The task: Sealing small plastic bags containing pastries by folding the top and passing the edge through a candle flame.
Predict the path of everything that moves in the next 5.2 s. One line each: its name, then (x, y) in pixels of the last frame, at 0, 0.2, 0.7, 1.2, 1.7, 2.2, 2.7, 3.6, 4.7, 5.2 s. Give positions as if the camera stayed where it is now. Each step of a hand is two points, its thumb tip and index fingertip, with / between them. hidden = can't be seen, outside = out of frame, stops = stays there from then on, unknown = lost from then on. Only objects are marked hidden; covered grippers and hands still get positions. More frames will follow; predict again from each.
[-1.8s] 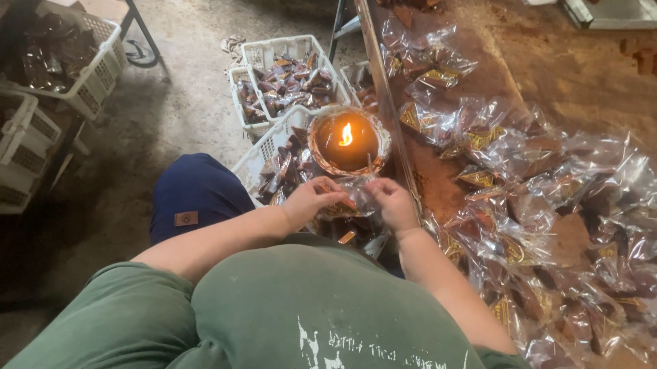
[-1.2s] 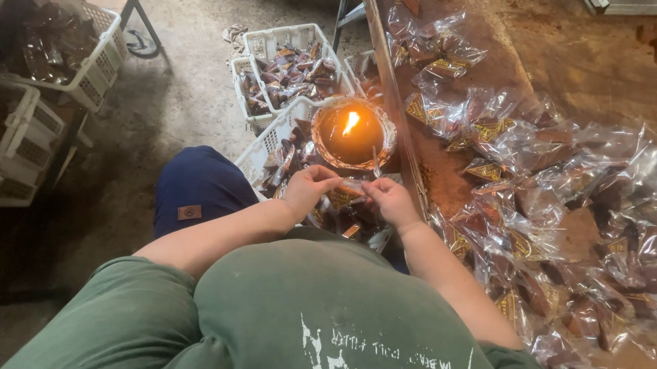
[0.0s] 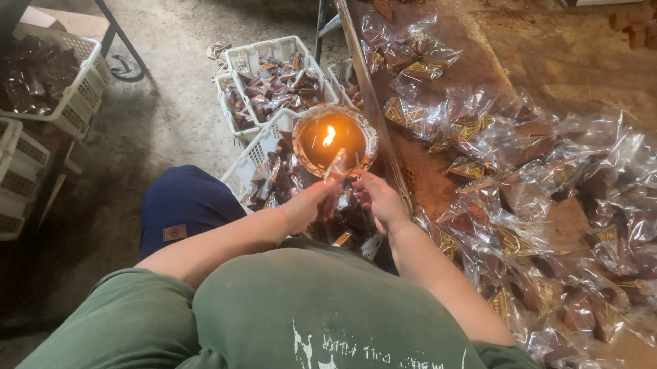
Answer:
pastry in clear plastic bag: (336, 176) (347, 197) (339, 213) hidden hidden hidden hidden hidden hidden hidden
pastry in clear plastic bag: (480, 192) (480, 192) (480, 192) (474, 182) (498, 189) (321, 198) (320, 204) (297, 213) (279, 209) hidden
pastry in clear plastic bag: hidden hidden hidden hidden hidden hidden hidden hidden (442, 204) (479, 201)
left hand: (329, 183)/(333, 198) (341, 209)/(341, 196) (333, 210)/(328, 188) (329, 212)/(332, 198) (326, 213)/(329, 199) (330, 209)/(326, 196) (322, 197)/(317, 191) (312, 192)/(320, 190) (292, 210)/(296, 197) (289, 198)/(292, 194)
right hand: (364, 176)/(359, 172) (353, 181)/(351, 182) (392, 172)/(396, 171) (461, 179)/(467, 174) (485, 180)/(512, 176) (340, 202)/(349, 186) (346, 194)/(346, 198) (314, 211)/(314, 213) (316, 201)/(320, 204) (475, 204)/(492, 208)

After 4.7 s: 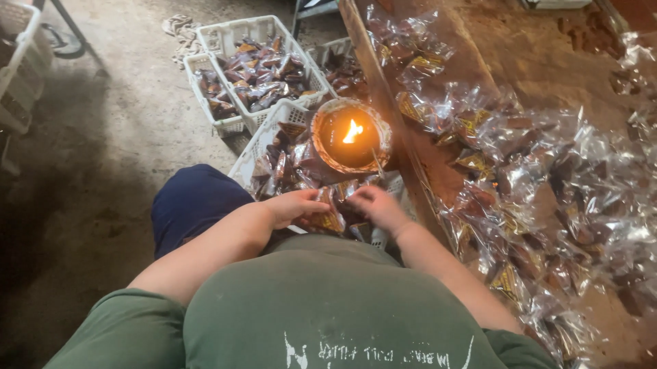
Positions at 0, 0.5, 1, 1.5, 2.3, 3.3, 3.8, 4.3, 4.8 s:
pastry in clear plastic bag: (483, 197) (495, 190) (339, 207) (329, 193) (326, 194) (333, 168) (328, 202) hidden hidden
pastry in clear plastic bag: hidden hidden hidden hidden hidden hidden (456, 204) (462, 210) (479, 179)
left hand: (332, 208)/(325, 193) (318, 195)/(313, 190) (329, 192)/(334, 200) (324, 193)/(322, 186) (319, 185)/(316, 182) (332, 208)/(329, 208) (322, 194)/(322, 189) (311, 184)/(306, 178) (325, 200)/(326, 190)
right hand: (354, 198)/(355, 200) (485, 191)/(499, 194) (357, 205)/(353, 188) (352, 189)/(354, 190) (347, 192)/(352, 203) (345, 150)/(343, 160) (351, 187)/(352, 195) (460, 221)/(465, 202) (469, 169)/(482, 174)

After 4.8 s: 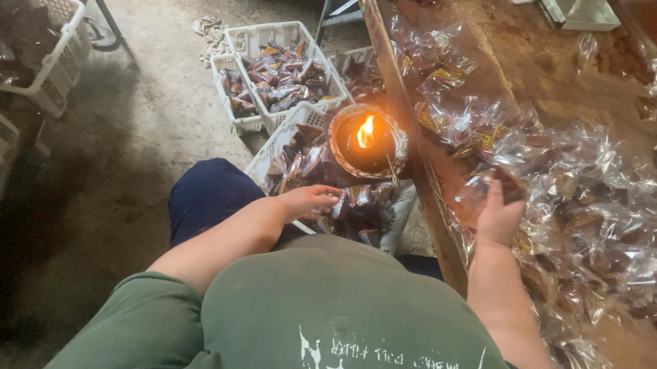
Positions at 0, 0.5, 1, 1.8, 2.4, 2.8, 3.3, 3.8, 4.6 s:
pastry in clear plastic bag: (493, 191) (345, 189) (343, 198) (333, 203) (344, 179) (340, 208) hidden hidden hidden
pastry in clear plastic bag: (486, 176) (486, 176) (486, 176) (486, 176) (486, 176) (486, 176) (486, 179) (476, 181) (346, 210)
left hand: (337, 201)/(338, 191) (333, 202)/(334, 176) (338, 190)/(332, 190) (341, 187)/(347, 186) (342, 203)/(340, 213) (342, 209)/(341, 205) (330, 199)/(322, 193) (343, 206)/(347, 192) (344, 203)/(339, 201)
right hand: (483, 180)/(496, 187) (381, 186)/(390, 173) (363, 199)/(364, 205) (335, 208)/(334, 206) (354, 155)/(356, 171) (350, 199)/(349, 207) (467, 183)/(486, 170) (448, 173)/(462, 176) (361, 199)/(356, 188)

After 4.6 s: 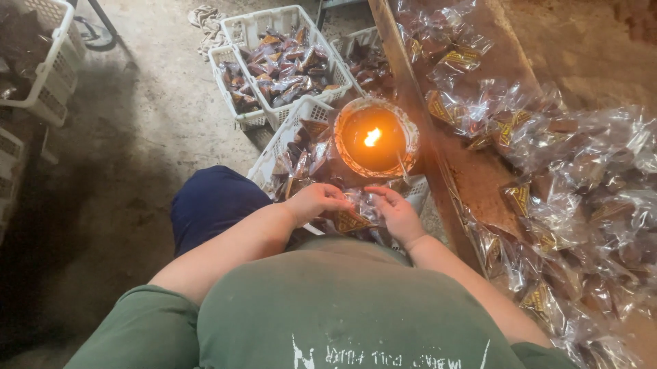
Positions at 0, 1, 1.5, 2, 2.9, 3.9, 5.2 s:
pastry in clear plastic bag: (353, 212) (362, 170) (351, 201) hidden hidden hidden hidden
pastry in clear plastic bag: (518, 198) (518, 198) (518, 198) (518, 198) (479, 187) (353, 205) (360, 192)
left hand: (351, 205)/(346, 202) (353, 206)/(350, 192) (348, 201)/(348, 190) (338, 206)/(336, 201) (335, 204)/(331, 202) (357, 211)/(355, 198) (356, 209)/(351, 198)
right hand: (369, 200)/(363, 188) (373, 156)/(372, 161) (359, 202)/(363, 208) (436, 198)/(430, 190) (471, 194)/(479, 178) (364, 216)/(373, 180) (362, 180)/(360, 181)

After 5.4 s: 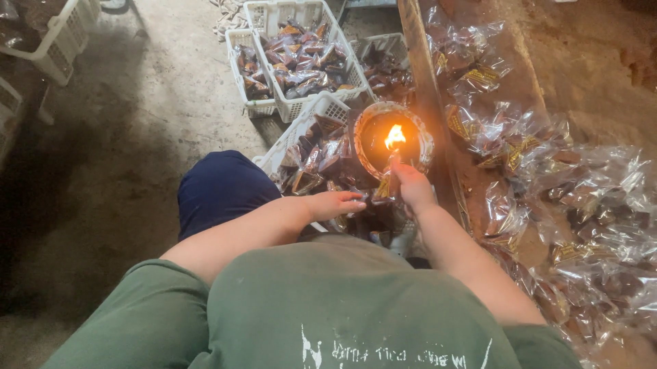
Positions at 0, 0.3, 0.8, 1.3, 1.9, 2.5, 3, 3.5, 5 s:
pastry in clear plastic bag: (387, 181) (374, 194) (393, 208) (386, 225) stops
pastry in clear plastic bag: (501, 210) (501, 210) (501, 210) (496, 211) (370, 211) (371, 205) (368, 206) (361, 205) hidden
left hand: (365, 206)/(361, 197) (363, 206)/(361, 202) (356, 212)/(357, 199) (354, 213)/(355, 202) (366, 207)/(369, 202) (366, 195)/(362, 188) (367, 223)/(370, 221) (366, 179)/(370, 181) (352, 216)/(350, 205)
right hand: (392, 161)/(390, 170) (387, 175)/(383, 183) (407, 210)/(398, 215) (498, 203)/(506, 197) (393, 209)/(399, 183) (392, 199)/(385, 207) (373, 202)/(375, 188) (363, 206)/(361, 209) (484, 229)/(506, 212)

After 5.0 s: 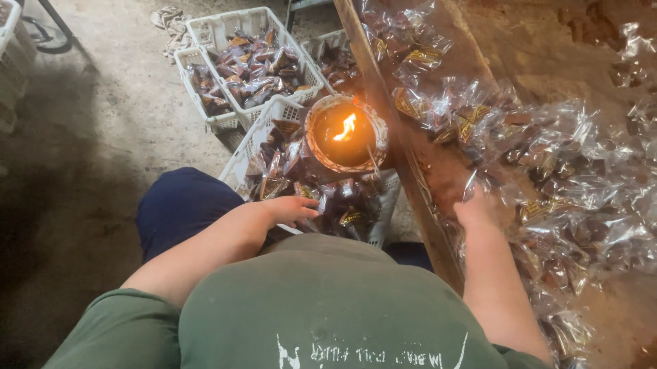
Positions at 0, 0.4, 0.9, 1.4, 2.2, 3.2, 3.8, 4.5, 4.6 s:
pastry in clear plastic bag: (476, 192) (477, 163) (335, 207) (334, 204) (331, 198) (360, 210) hidden hidden hidden
pastry in clear plastic bag: hidden hidden hidden hidden hidden hidden (534, 252) (467, 174) (477, 175)
left hand: (318, 213)/(317, 203) (328, 212)/(332, 192) (326, 211)/(327, 203) (331, 214)/(332, 198) (313, 169)/(316, 158) (319, 218)/(320, 204) (315, 211)/(316, 202) stops
right hand: (449, 204)/(468, 184) (442, 173)/(479, 159) (355, 195)/(358, 172) (341, 198)/(342, 200) (333, 190)/(333, 194) (374, 205)/(368, 208) (544, 232)/(575, 247) (449, 191)/(468, 182) (464, 191)/(486, 182)

